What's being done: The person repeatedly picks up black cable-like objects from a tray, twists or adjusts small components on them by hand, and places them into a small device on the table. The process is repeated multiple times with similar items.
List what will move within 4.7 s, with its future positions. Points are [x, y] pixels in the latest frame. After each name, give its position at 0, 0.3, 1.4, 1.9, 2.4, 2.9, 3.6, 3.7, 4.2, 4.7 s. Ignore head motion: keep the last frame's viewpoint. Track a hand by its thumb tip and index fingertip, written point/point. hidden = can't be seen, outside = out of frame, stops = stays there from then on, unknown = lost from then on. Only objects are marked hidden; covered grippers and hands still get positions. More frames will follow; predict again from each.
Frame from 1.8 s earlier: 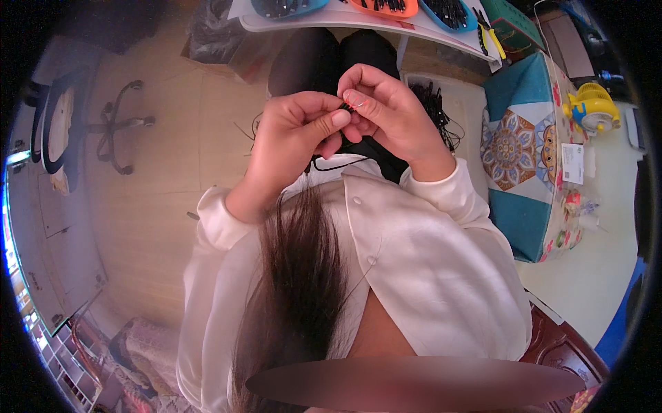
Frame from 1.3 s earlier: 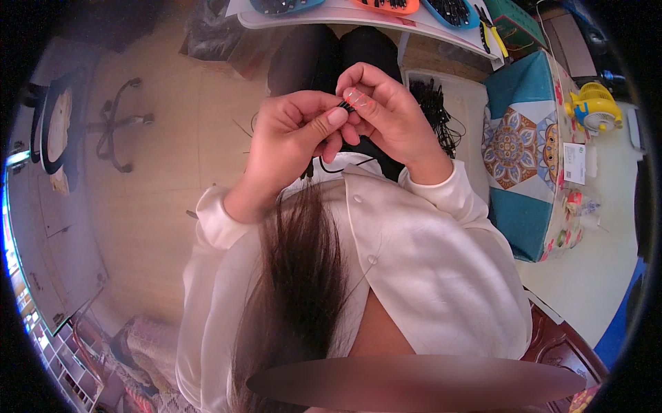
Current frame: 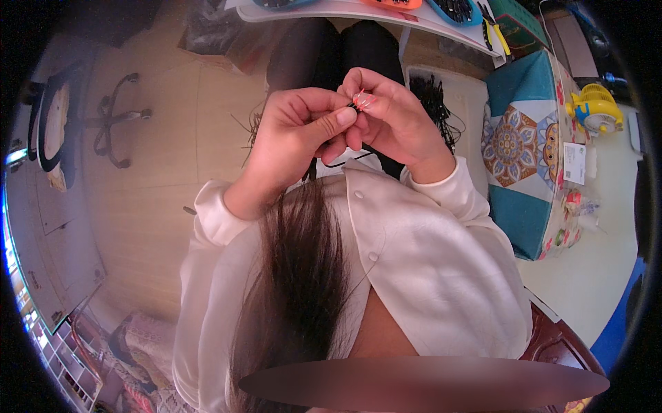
black multi-connector cable bundle: [352, 106] [352, 106] [350, 114] [356, 117] [354, 114] [357, 121] [346, 119] [344, 120] [337, 116] [347, 124]
left hand: [353, 109]/[361, 122] [352, 109]/[359, 122] [346, 119]/[351, 127] [351, 124]/[355, 119] [350, 123]/[353, 117] [352, 130]/[354, 121] [340, 119]/[349, 126] [340, 121]/[349, 125] [323, 113]/[338, 116] [343, 126]/[352, 124]
right hand: [362, 95]/[354, 99] [361, 86]/[351, 94] [377, 123]/[368, 99] [376, 120]/[382, 112] [381, 128]/[380, 109] [373, 127]/[380, 111] [366, 131]/[359, 100] [362, 126]/[361, 110] [379, 112]/[377, 85] [366, 123]/[371, 116]

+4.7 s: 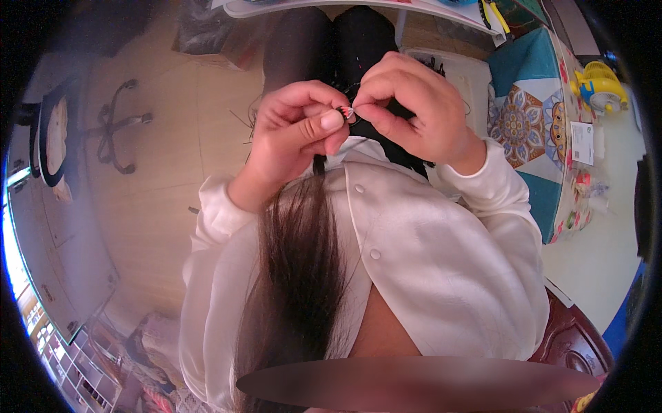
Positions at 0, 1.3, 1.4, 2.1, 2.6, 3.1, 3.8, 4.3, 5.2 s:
black multi-connector cable bundle: [340, 112] [338, 77] [345, 65] outside outside outside outside outside outside
left hand: [336, 115]/[346, 111] [324, 74]/[340, 69] [327, 66]/[344, 60] outside outside outside outside outside outside
right hand: [361, 110]/[365, 101] [371, 81]/[367, 59] [370, 72]/[366, 46] outside [367, 42]/[363, 40] [355, 64]/[358, 63] stops

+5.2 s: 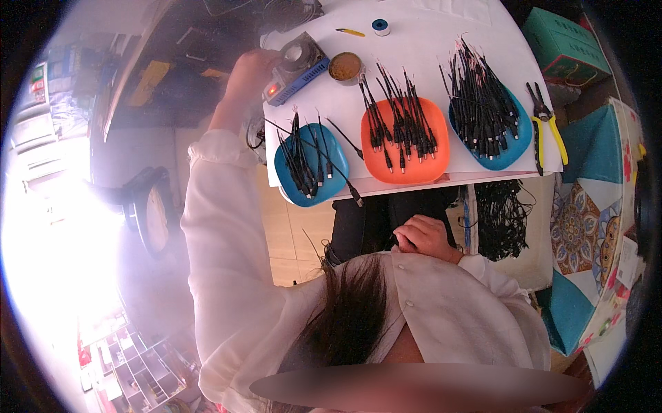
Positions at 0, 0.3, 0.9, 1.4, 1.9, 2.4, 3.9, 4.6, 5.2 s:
black multi-connector cable bundle: [284, 131] [285, 130] [352, 174] [590, 325] [505, 181] hidden hidden hidden hidden
short black connector cable: hidden hidden hidden hidden hidden hidden [317, 199] [349, 203] [367, 189]
short black connector cable: hidden hidden hidden hidden hidden hidden [392, 126] [355, 203] [371, 189]
left hand: [277, 61]/[278, 55] [277, 61]/[278, 56] [273, 136]/[275, 117] [514, 294]/[537, 216] [353, 248]/[355, 235] [300, 187]/[300, 181] [306, 179]/[319, 176] [326, 188]/[342, 187] [361, 193]/[375, 190]
right hand: [401, 235]/[400, 232] [401, 235]/[401, 232] [409, 233]/[405, 225] [566, 330]/[556, 311] [504, 180]/[509, 184] [438, 235]/[437, 231] [377, 114]/[395, 113] [367, 227]/[377, 223] [475, 92]/[479, 88]

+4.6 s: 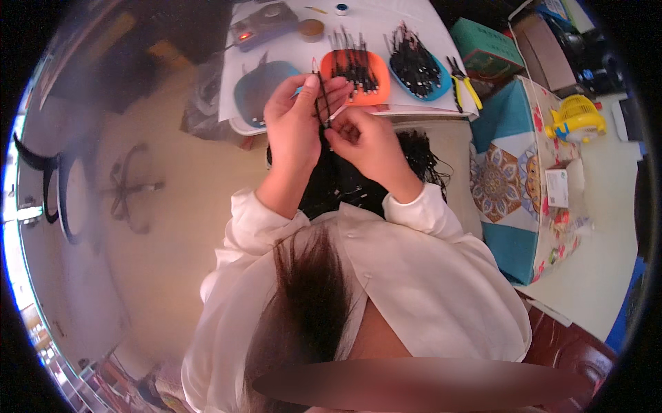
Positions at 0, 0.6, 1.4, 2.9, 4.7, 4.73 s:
short black connector cable: [320, 101] [335, 92] [337, 111] [322, 126] [316, 211] [316, 210]
short black connector cable: [325, 101] [338, 92] [339, 112] [324, 125] [317, 212] [317, 211]
short black connector cable: hidden [408, 55] [392, 99] [329, 128] [318, 213] [318, 212]
left hand: [308, 78]/[320, 79] [330, 94]/[340, 95] [331, 117]/[345, 119] [316, 133]/[327, 121] [312, 218]/[321, 209] [313, 218]/[321, 209]
right hand: [328, 134]/[338, 130] [407, 59]/[410, 56] [349, 106]/[349, 101] [334, 138]/[332, 165] [328, 207]/[321, 197] [327, 207]/[320, 196]

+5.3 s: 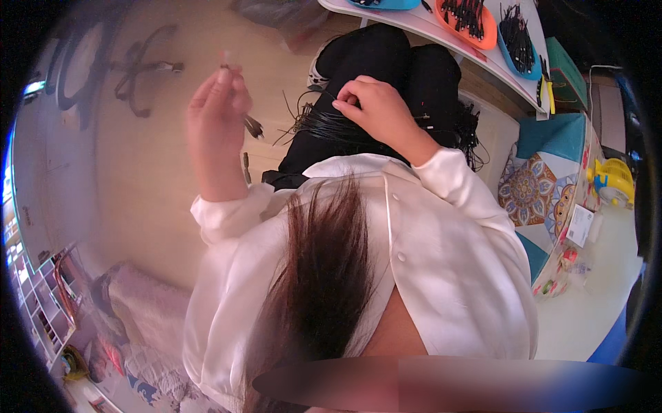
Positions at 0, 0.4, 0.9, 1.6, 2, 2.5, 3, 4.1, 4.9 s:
short black connector cable: [242, 112] [288, 112] [361, 71] [395, 123] [406, 122] [404, 109] [421, 149] [416, 153] [411, 139]
short black connector cable: [244, 114] [290, 112] [364, 71] [398, 123] [408, 122] [405, 109] [421, 150] [417, 154] [412, 140]
short black connector cable: [245, 116] [291, 114] [365, 73] [399, 124] [409, 124] [407, 111] [422, 152] [418, 156] [412, 141]
long black USB cable: hidden [305, 90] [371, 95] [405, 124] [413, 126] [411, 116] [422, 154] [419, 157] [414, 143]
left hand: [222, 75]/[237, 67] [272, 81]/[290, 76] [357, 77]/[376, 74] [388, 117]/[407, 122] [404, 130]/[410, 113] [397, 114]/[415, 112] [411, 151]/[420, 149] [412, 164]/[422, 152] [406, 142]/[413, 152]
right hand: [337, 105]/[345, 101] [337, 119]/[345, 113] [395, 108]/[392, 97] [430, 116]/[431, 106] [428, 128]/[425, 115] [434, 114]/[423, 101] [447, 146]/[436, 131] [431, 137]/[419, 123] [427, 125]/[399, 112]

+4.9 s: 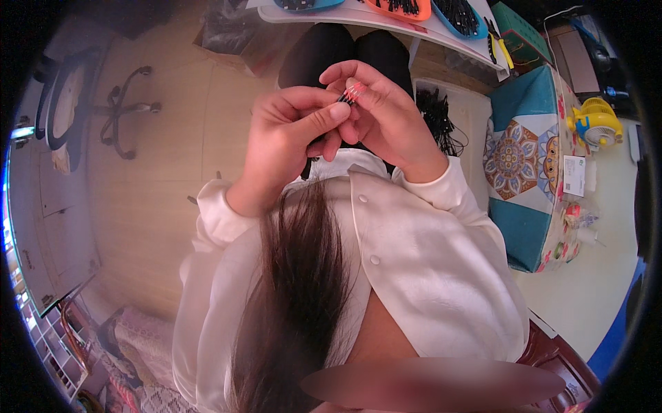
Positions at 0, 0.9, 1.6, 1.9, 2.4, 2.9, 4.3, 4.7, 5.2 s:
short black connector cable: [344, 101] [347, 102] [347, 120] [350, 125] [360, 130] [355, 124] [352, 128] [334, 121] [342, 121]
short black connector cable: [345, 101] [348, 102] [347, 120] [350, 125] [360, 130] [355, 124] [352, 128] [334, 121] [342, 121]
short black connector cable: [346, 102] [349, 103] [348, 121] [351, 126] [360, 130] [355, 124] [352, 128] [334, 121] [342, 121]
long black USB cable: [349, 103] [351, 106] [348, 122] [351, 127] [360, 131] [355, 125] [351, 130] [338, 158] [344, 160]
left hand: [339, 104]/[351, 113] [348, 106]/[354, 115] [348, 125]/[350, 134] [349, 130]/[351, 137] [348, 136]/[353, 129] [350, 132]/[353, 128] [347, 128]/[353, 135] [322, 120]/[336, 119] [325, 117]/[340, 118]
right hand: [354, 82]/[329, 81] [373, 64]/[360, 73] [388, 128]/[376, 92] [381, 134]/[379, 116] [379, 135]/[383, 124] [379, 133]/[381, 113] [367, 133]/[372, 120] [395, 95]/[399, 77] [364, 125]/[367, 108]

